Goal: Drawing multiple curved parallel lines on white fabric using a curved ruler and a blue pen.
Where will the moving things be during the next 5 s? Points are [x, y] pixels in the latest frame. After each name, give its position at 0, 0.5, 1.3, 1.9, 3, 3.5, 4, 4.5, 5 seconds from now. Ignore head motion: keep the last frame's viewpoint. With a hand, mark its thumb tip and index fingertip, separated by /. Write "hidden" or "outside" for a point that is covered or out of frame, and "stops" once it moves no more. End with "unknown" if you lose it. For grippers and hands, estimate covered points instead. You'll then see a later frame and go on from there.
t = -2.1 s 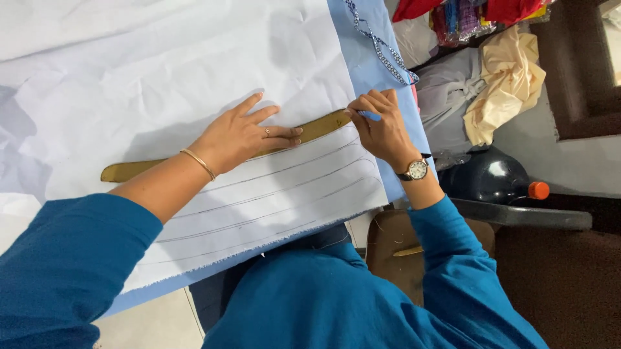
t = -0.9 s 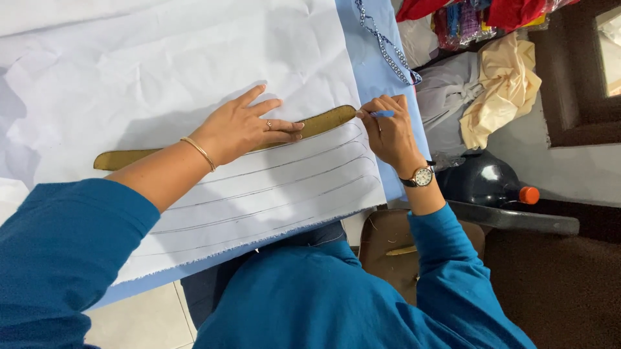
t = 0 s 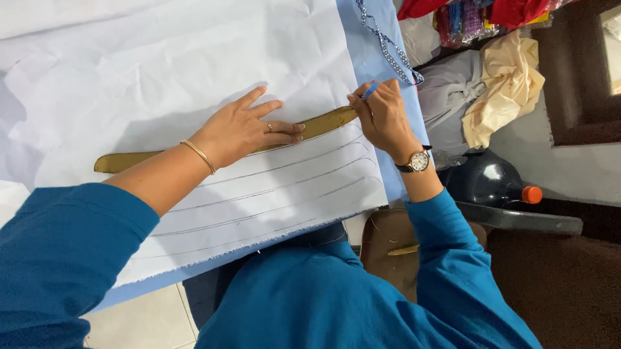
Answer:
blue pen: [368, 93] [341, 100] [369, 114] [363, 115] [372, 106] [354, 112] [344, 119] [329, 124] [319, 142]
right hand: [348, 98]/[353, 105] [321, 104]/[328, 112] [356, 109]/[360, 117] [349, 113]/[355, 122] [355, 106]/[357, 113] [331, 115]/[331, 125] [319, 121]/[322, 130] [301, 129]/[306, 135] [294, 145]/[298, 143]

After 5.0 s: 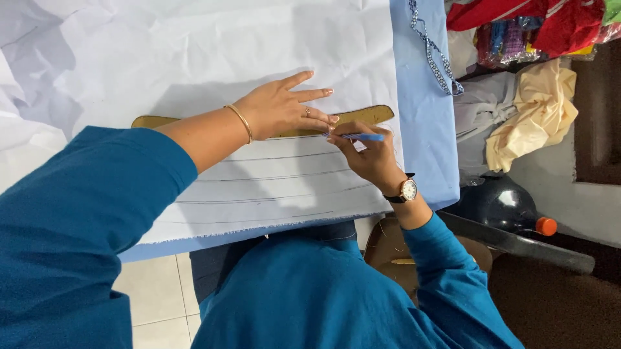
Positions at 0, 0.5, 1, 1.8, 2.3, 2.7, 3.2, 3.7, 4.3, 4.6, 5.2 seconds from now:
blue pen: [356, 137] [383, 132] [384, 131] [320, 145] [296, 145] [316, 138] [334, 147] [352, 135] [358, 123] stops
left hand: [278, 121]/[329, 129] [275, 118]/[330, 130] [280, 116]/[331, 131] [289, 123]/[327, 129] [282, 122]/[329, 132] [287, 124]/[324, 125] [284, 121]/[330, 133] [283, 119]/[331, 134] [271, 111]/[327, 134] [248, 135]/[313, 133] [183, 129]/[255, 127]
right hand: [330, 136]/[335, 135] [358, 128]/[362, 130] [368, 125]/[364, 131] [305, 144]/[299, 140] [282, 143]/[278, 141] [304, 140]/[300, 138] [335, 143]/[330, 141] [353, 129]/[353, 128] [346, 123]/[369, 137] stops

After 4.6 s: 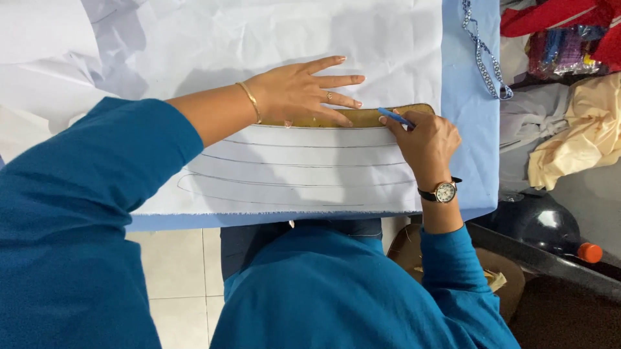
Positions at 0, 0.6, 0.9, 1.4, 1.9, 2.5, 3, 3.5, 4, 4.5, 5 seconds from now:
blue pen: [398, 118] [397, 120] [397, 119] [397, 119] [397, 119] [401, 116] [360, 124] [325, 126] [308, 129] [275, 129] [302, 127]
left hand: [287, 121]/[350, 123] [230, 109]/[297, 111] [222, 99]/[286, 117] [229, 84]/[285, 119] [230, 89]/[283, 118] [223, 84]/[281, 117] [219, 85]/[280, 117] [219, 90]/[281, 117] [222, 90]/[280, 117] [219, 93]/[273, 116] [222, 88]/[281, 117]
right hand: [383, 116]/[402, 130] [382, 118]/[402, 134] [383, 117]/[404, 134] [384, 118]/[402, 130] [383, 118]/[405, 136] [388, 114]/[408, 135] [343, 116]/[342, 121] [307, 125]/[316, 130] [291, 130]/[297, 129] [258, 133]/[261, 130] [285, 131]/[286, 128]

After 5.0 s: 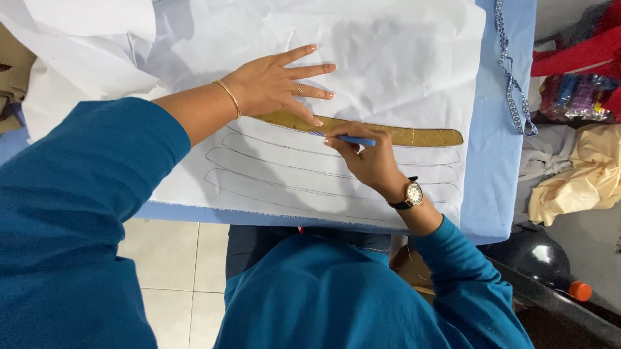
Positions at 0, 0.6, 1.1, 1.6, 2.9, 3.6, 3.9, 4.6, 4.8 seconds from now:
blue pen: [345, 139] [318, 145] [291, 141] [281, 138] [266, 139] [260, 136] [262, 135] [285, 135] [312, 136]
left hand: [263, 89]/[317, 125] [260, 96]/[318, 125] [264, 106]/[319, 128] [276, 114]/[317, 126] [267, 113]/[317, 125] [264, 109]/[318, 124] [260, 110]/[318, 123] [274, 113]/[316, 125] [258, 94]/[311, 121]
right hand: [327, 140]/[329, 137] [309, 148]/[303, 139] [284, 142]/[278, 135] [272, 138]/[266, 131] [254, 133]/[248, 126] [247, 131]/[241, 120] [248, 129]/[241, 120] [276, 134]/[272, 128] [300, 134]/[299, 130]

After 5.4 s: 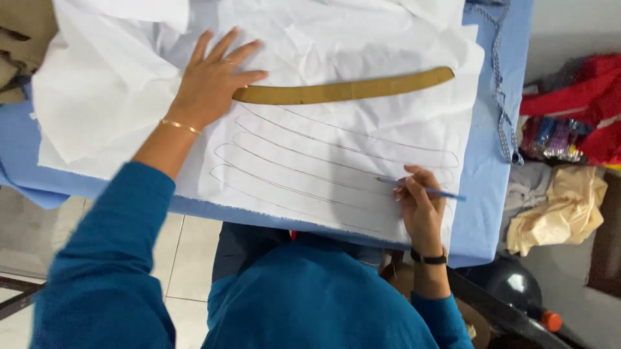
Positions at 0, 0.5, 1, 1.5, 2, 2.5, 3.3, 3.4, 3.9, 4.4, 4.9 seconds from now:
blue pen: [422, 189] [279, 144] [269, 122] [244, 163] [248, 149] [248, 149] [263, 134] [267, 127] [270, 110] [269, 113] [274, 91]
left hand: [228, 79]/[264, 77] [227, 110]/[210, 62] [231, 117]/[209, 56] [227, 114]/[209, 58] [227, 115]/[210, 59] [227, 114]/[211, 59] [227, 114]/[211, 58] [228, 113]/[211, 58] [229, 112]/[212, 58] [229, 113]/[212, 57] [227, 110]/[227, 86]
right hand: [409, 180]/[407, 171] [244, 152]/[245, 144] [243, 134]/[240, 134] [216, 174]/[216, 175] [218, 158]/[218, 164] [222, 153]/[219, 156] [236, 135]/[235, 138] [241, 134]/[237, 136] [243, 115]/[241, 116] [244, 117]/[240, 119] [248, 95]/[246, 96]

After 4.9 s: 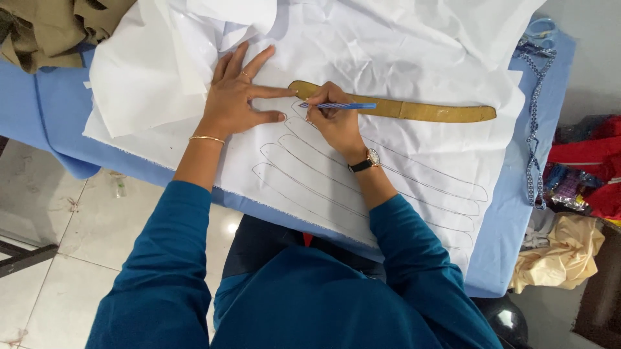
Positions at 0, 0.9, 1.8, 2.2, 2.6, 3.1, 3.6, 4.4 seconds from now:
curved tan ruler: [392, 109] [393, 108] [390, 105] [390, 105] [390, 105] [390, 105] [390, 105] [386, 176]
blue pen: [338, 106] [347, 99] [492, 254] [491, 264] [506, 279] [491, 302] [492, 242] [469, 231]
white fabric sheet: [340, 111] [340, 111] [349, 100] [349, 101] [354, 109] [348, 137] [355, 145] [355, 145]
left hand: [286, 115]/[292, 92] [287, 115]/[293, 91] [229, 186]/[233, 144] [218, 175]/[225, 152] [205, 151]/[219, 155] [211, 202]/[221, 200] [296, 188]/[297, 169] [348, 195]/[356, 161]
right hand: [311, 105]/[312, 106] [317, 103]/[317, 98] [474, 235]/[492, 240] [467, 244]/[489, 256] [489, 258]/[508, 266] [474, 283]/[492, 290] [480, 210]/[496, 204] [458, 219]/[469, 214]

